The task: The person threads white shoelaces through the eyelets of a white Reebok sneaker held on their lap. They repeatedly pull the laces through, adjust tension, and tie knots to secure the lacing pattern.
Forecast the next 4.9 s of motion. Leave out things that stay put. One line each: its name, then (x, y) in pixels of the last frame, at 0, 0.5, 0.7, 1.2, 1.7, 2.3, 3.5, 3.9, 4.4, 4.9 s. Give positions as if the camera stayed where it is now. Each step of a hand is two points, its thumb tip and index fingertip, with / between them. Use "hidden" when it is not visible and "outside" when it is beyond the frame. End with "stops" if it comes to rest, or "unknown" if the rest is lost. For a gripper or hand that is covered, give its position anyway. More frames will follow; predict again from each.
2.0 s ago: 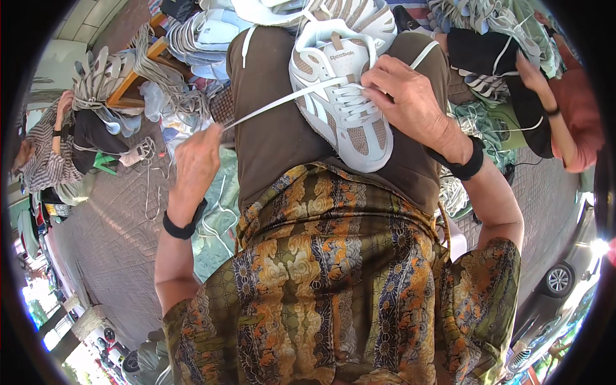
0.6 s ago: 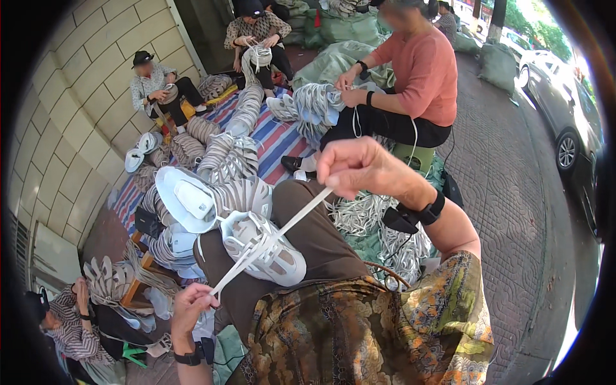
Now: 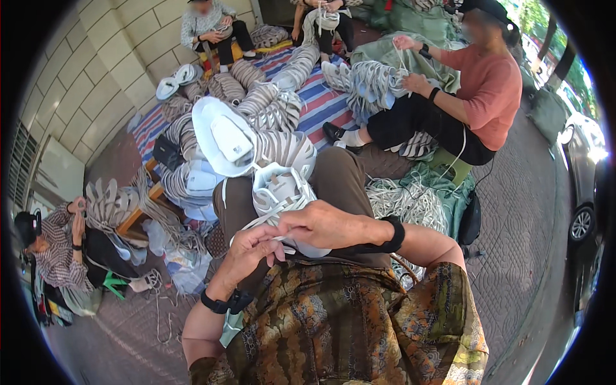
white Reebok sneaker: (286, 200) (285, 202) (285, 204) (292, 210) (294, 211) stops
white shoelace: (281, 210) (280, 211) (281, 211) (295, 210) (297, 210) stops
left hand: (279, 243)/(285, 238) (287, 243)/(290, 240) (293, 243)/(293, 246) (280, 218)/(280, 221) (279, 205)/(277, 206) (281, 210)/(279, 210) (280, 211)/(280, 207) (283, 208)/(278, 211) (278, 206)/(282, 200) (289, 205)/(283, 204)
right hand: (291, 233)/(289, 231) (289, 234)/(290, 230) (296, 237)/(294, 232) (311, 191)/(308, 192) (296, 172)/(287, 166) (282, 190)/(284, 183) (278, 186)/(278, 181) stops

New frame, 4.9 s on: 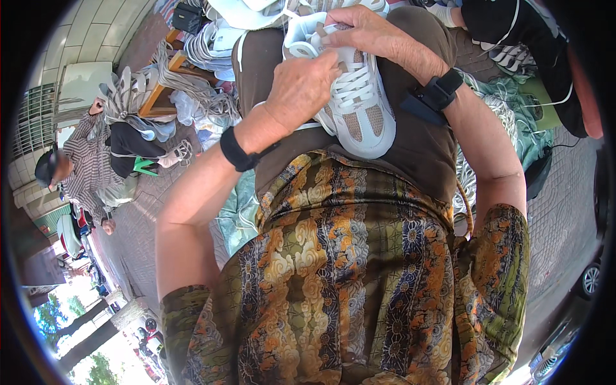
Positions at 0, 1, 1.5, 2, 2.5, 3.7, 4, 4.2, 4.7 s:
white Reebok sneaker: (348, 87) (350, 87) (354, 88) (350, 87) (353, 87) (338, 93) (334, 90) (350, 87) (342, 84)
white shoelace: (352, 87) (351, 87) (357, 83) (353, 83) (356, 83) (326, 85) (338, 78) (359, 69) (346, 77)
left hand: (337, 71)/(328, 69) (332, 79)/(326, 69) (341, 65)/(336, 63) (332, 66)/(326, 60) (338, 67)/(337, 58) (317, 69)/(330, 38) (315, 70)/(323, 44) (320, 53)/(321, 30) (313, 90)/(305, 95)
right hand: (322, 40)/(322, 37) (326, 44)/(330, 35) (330, 39)/(331, 34) (327, 40)/(329, 36) (329, 42)/(333, 35) (333, 68)/(328, 56) (438, 40)/(442, 32) (542, 88)/(542, 81) (400, 64)/(394, 51)

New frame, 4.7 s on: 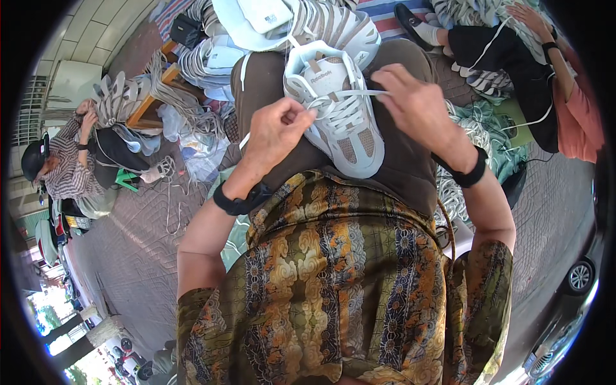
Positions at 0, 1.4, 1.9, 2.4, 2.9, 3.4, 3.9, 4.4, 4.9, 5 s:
left hand: (310, 114)/(301, 118) (278, 125)/(279, 118) (233, 147)/(238, 137) (197, 167)/(197, 161) (318, 116)/(323, 101) (329, 109)/(324, 111) (315, 110)/(307, 108) (290, 121)/(287, 109) (265, 120)/(276, 111) (264, 119)/(273, 111)
right hand: (389, 94)/(385, 81) (469, 80)/(467, 76) (487, 90)/(485, 87) (512, 124)/(510, 120) (389, 70)/(380, 58) (342, 70)/(331, 56) (346, 72)/(336, 56) (369, 102)/(369, 96) (398, 76)/(391, 70) (403, 75)/(398, 70)

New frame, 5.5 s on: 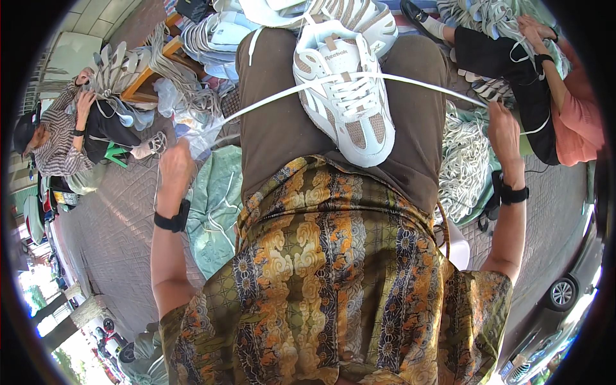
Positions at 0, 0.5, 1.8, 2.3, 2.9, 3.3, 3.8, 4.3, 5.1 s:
white Reebok sneaker: (346, 92) (345, 91) (344, 93) (346, 93) (350, 93) (350, 93) (352, 94) (350, 94) (347, 109)
white shoelace: (351, 89) (351, 89) (350, 90) (351, 93) (354, 92) (354, 93) (355, 94) (355, 94) (339, 100)
left hand: (185, 149)/(184, 150) (181, 186)/(181, 186) (263, 95)/(265, 89) (309, 78)/(310, 72) (312, 86)/(316, 79) (316, 83)/(321, 77) (326, 79)/(335, 62) (312, 65)/(320, 50) (312, 93)/(315, 82)
right hand: (495, 114)/(494, 111) (511, 167)/(510, 168) (424, 82)/(413, 70) (379, 68)/(376, 64) (373, 67)/(381, 65) (373, 69)/(381, 70) (374, 70)/(380, 70) (397, 54)/(389, 44) (349, 74)/(349, 69)

